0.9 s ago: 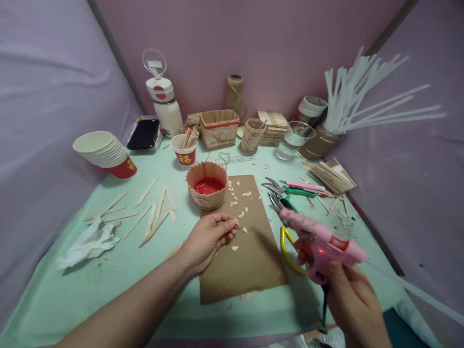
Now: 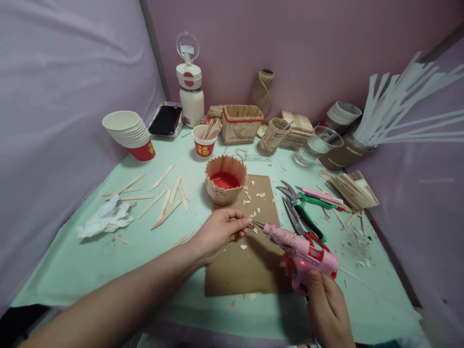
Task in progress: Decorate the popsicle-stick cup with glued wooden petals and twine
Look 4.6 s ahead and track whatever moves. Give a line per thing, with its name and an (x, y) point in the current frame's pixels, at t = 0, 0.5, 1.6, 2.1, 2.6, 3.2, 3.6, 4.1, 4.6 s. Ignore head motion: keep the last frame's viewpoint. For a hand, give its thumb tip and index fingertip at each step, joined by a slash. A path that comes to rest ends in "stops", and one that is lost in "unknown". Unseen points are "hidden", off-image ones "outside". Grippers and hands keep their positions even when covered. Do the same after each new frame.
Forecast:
pink hot glue gun: (306, 255) (306, 255) (305, 256) (305, 257) (376, 263) (364, 277) stops
small wooden petal: (255, 231) (255, 231) (255, 231) (255, 231) (255, 231) (255, 231) (254, 229) (253, 218) (251, 221)
right hand: (306, 268)/(284, 263) (306, 267)/(283, 263) (306, 267)/(285, 264) (306, 267)/(286, 268) (365, 269)/(357, 257) (289, 236)/(284, 236) (259, 230)/(256, 234) (254, 216)/(253, 223) (252, 219)/(253, 226)

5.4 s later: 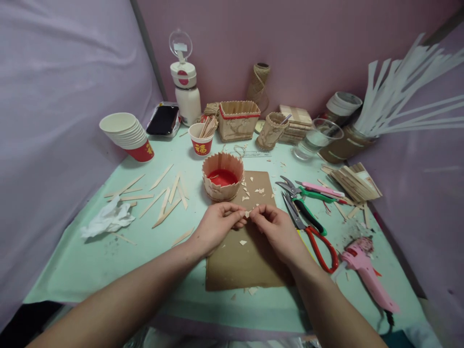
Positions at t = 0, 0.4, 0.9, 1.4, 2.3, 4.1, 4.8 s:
small wooden petal: (248, 215) (250, 213) (249, 212) (248, 214) (250, 212) (246, 207) (247, 204)
right hand: (249, 211)/(251, 219) (251, 208)/(252, 218) (251, 210)/(253, 219) (251, 214)/(251, 220) (254, 212)/(255, 219) (246, 205)/(244, 198) (248, 204)/(246, 197)

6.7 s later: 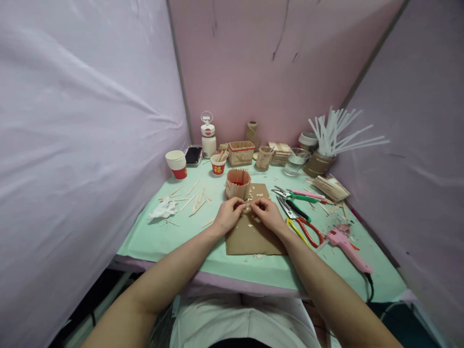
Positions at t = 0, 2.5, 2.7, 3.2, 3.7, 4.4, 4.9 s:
pink hot glue gun: (345, 247) (358, 232) (339, 221) (284, 198) (282, 200) (274, 189) hidden
left hand: (244, 204)/(246, 205) (241, 204)/(244, 205) (240, 202)/(243, 204) (239, 202)/(240, 204) (238, 203)/(239, 204) (234, 199)/(235, 200) (235, 201)/(237, 202)
right hand: (250, 204)/(251, 208) (349, 238)/(353, 236) (331, 225)/(325, 222) (281, 198)/(274, 201) (276, 199)/(273, 203) (268, 186)/(264, 193) unknown

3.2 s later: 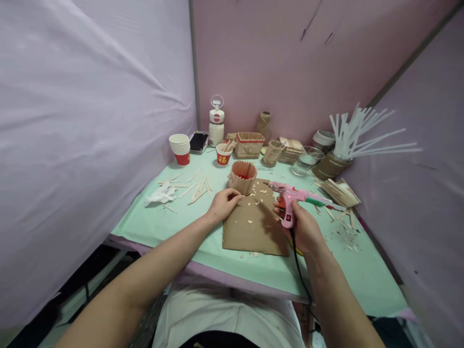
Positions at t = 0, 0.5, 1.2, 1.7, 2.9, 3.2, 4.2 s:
pink hot glue gun: (291, 198) (289, 200) (283, 186) hidden (258, 209) stops
right hand: (289, 197)/(279, 200) (282, 198)/(277, 201) (276, 183)/(269, 190) unknown

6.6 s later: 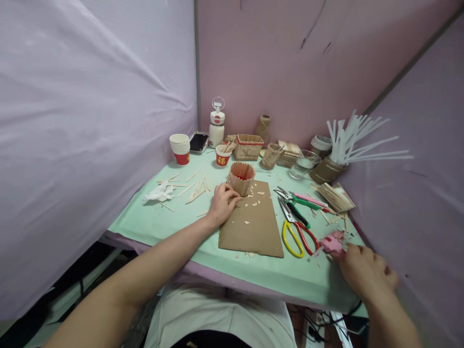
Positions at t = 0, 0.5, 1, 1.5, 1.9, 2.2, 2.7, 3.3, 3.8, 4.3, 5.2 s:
left hand: (239, 196)/(240, 197) (243, 199)/(244, 200) (240, 188)/(246, 175) (237, 182)/(239, 184) (239, 179)/(241, 175) stops

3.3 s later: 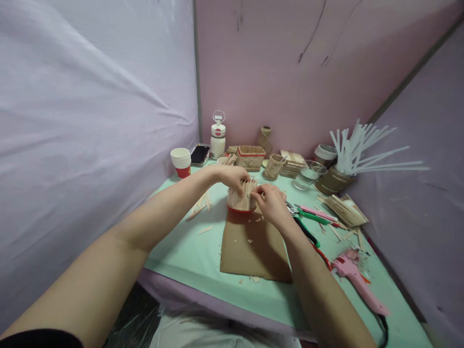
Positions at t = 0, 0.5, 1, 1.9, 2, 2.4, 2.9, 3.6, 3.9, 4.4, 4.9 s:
left hand: (242, 197)/(242, 190) (245, 197)/(241, 189) (244, 195)/(241, 190) (244, 195)/(241, 190) (245, 195)/(242, 190) (245, 195)/(242, 190) (243, 191)/(242, 189) (237, 195)/(239, 197) (252, 206)/(255, 202) (256, 217)/(255, 222) (256, 219)/(255, 221)
right hand: (254, 192)/(253, 197) (253, 193)/(253, 196) (252, 194)/(253, 197) (251, 194)/(251, 198) (251, 194)/(251, 198) (251, 194)/(251, 198) (267, 194)/(265, 196) (276, 207)/(274, 210) (275, 216)/(273, 218) (274, 212)/(272, 214) (270, 215)/(268, 218)

